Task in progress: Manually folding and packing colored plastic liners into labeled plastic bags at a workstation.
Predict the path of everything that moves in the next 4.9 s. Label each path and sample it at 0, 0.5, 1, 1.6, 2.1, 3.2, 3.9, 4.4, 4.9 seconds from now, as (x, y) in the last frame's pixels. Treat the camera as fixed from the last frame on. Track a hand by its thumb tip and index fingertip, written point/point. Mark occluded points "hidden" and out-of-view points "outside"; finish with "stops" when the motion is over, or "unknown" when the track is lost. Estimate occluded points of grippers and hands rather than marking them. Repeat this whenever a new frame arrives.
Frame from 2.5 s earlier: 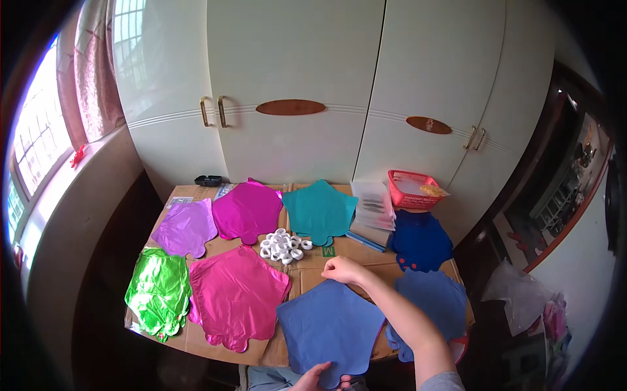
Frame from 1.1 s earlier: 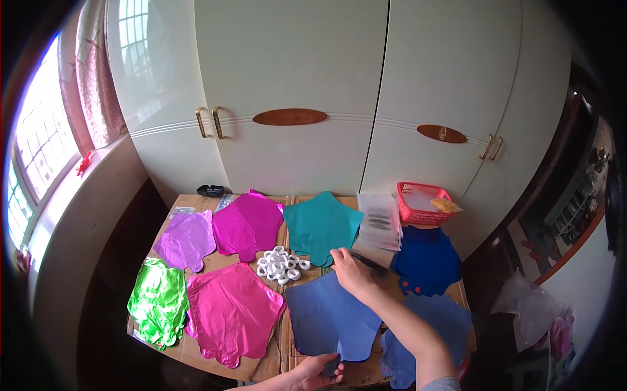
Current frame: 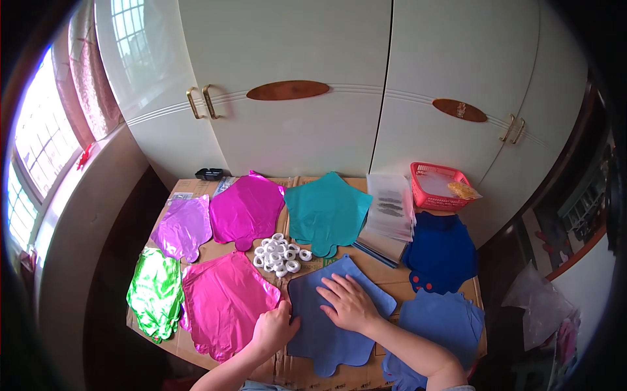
left hand: (299, 319)/(286, 311) (317, 319)/(310, 316) (326, 320)/(320, 318) (319, 323)/(326, 296) (318, 337)/(325, 290) (321, 325)/(328, 285) (323, 292)/(328, 272) (319, 318)/(331, 282) (318, 316)/(326, 285)
right hand: (323, 307)/(321, 288) (326, 308)/(320, 289) (331, 301)/(326, 286) (337, 292)/(344, 290) (341, 290)/(345, 288) (323, 350)/(328, 324) (323, 352)/(316, 330) (323, 350)/(314, 328) (326, 350)/(315, 334)

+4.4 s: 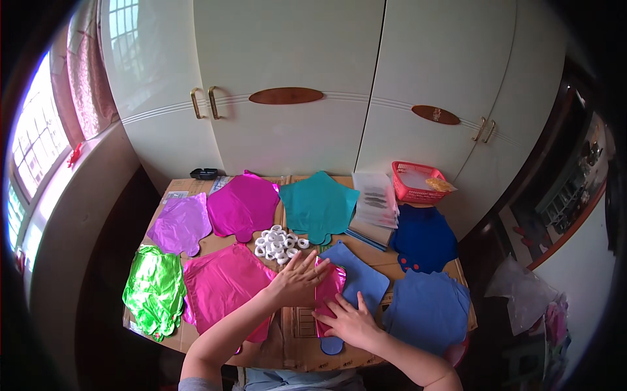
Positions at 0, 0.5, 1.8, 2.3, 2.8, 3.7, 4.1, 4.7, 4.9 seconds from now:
stack of blue and pink foil liners: (348, 294) (347, 295) (341, 303) (340, 306) (344, 307) (343, 307) (340, 307) (332, 305) (332, 306)
left hand: (319, 303)/(328, 268) (317, 301)/(323, 272) (323, 316)/(327, 289) (320, 337)/(335, 291) (322, 338)/(337, 292) (321, 338)/(336, 290) (320, 338)/(333, 290) (319, 336)/(321, 297) (315, 322)/(318, 295)
right hand: (325, 334)/(316, 312) (329, 331)/(317, 318) (333, 358)/(318, 346) (355, 293)/(356, 274) (368, 298)/(373, 291) (364, 290)/(377, 274) (361, 299)/(370, 293) (331, 320)/(336, 299) (332, 322)/(335, 301)

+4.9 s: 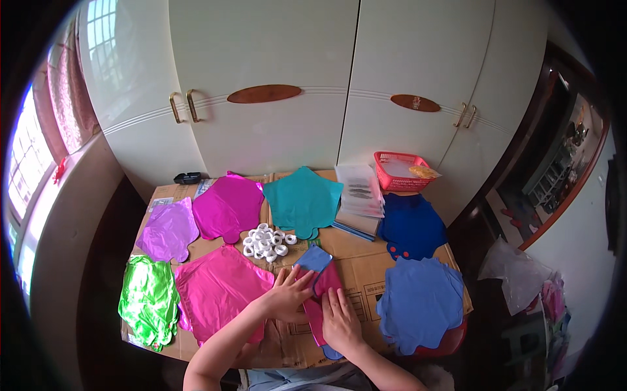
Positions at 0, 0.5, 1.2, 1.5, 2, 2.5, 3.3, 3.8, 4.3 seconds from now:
left hand: (309, 317)/(310, 290) (311, 284)/(307, 281) (305, 287)/(302, 284) (304, 286)/(303, 283) (304, 288)/(301, 284) (335, 316)/(340, 291) (327, 269)/(324, 241) (320, 276)/(317, 259) (334, 309)/(340, 284)

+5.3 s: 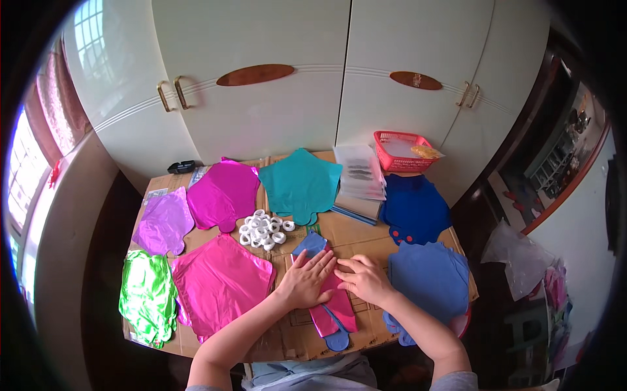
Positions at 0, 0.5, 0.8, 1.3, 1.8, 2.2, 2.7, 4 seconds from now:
stack of blue and pink foil liners: (323, 288) (323, 290) (324, 289) (324, 288) (321, 289) (318, 287) (319, 288) (329, 307)
right hand: (340, 287)/(337, 271) (352, 331)/(342, 311) (335, 320)/(342, 315) (332, 320)/(334, 299) (332, 319)/(330, 297) (329, 317)/(327, 298) (330, 317)/(334, 288) (333, 315)/(336, 291)

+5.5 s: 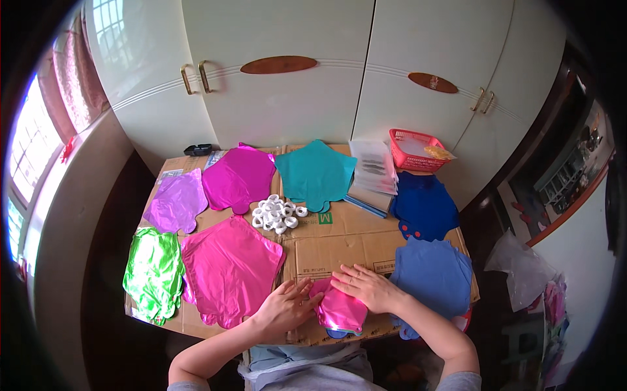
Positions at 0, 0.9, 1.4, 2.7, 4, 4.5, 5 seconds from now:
stack of blue and pink foil liners: (340, 306) (330, 338) (320, 310) (321, 307) (323, 293) (324, 279) (328, 279)
left hand: (313, 315)/(321, 292) (307, 348)/(317, 338) (298, 315)/(301, 315) (302, 312)/(298, 317) (299, 286)/(301, 289) (306, 275)/(298, 272) (310, 279)/(299, 274)
right hand: (354, 295)/(333, 282) (351, 343)/(340, 334) (346, 307)/(336, 305) (341, 307)/(347, 299) (337, 282)/(335, 280) (335, 263)/(338, 251) (338, 261)/(336, 251)

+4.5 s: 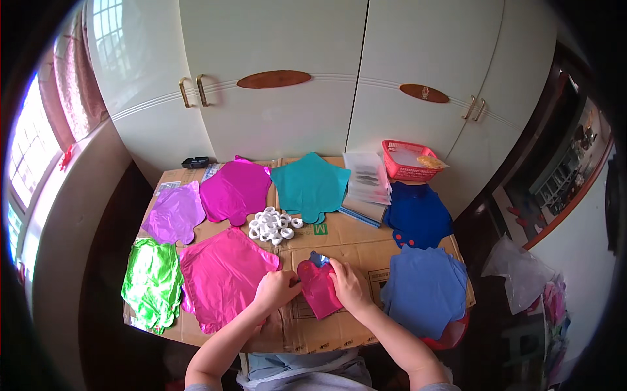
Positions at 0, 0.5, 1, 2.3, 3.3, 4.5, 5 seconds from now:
right hand: (331, 273)/(332, 260) (333, 271)/(331, 261) (332, 263)/(327, 265) (339, 276)/(337, 273) (339, 275)/(334, 267) (328, 275)/(332, 265) (325, 266)/(329, 269)

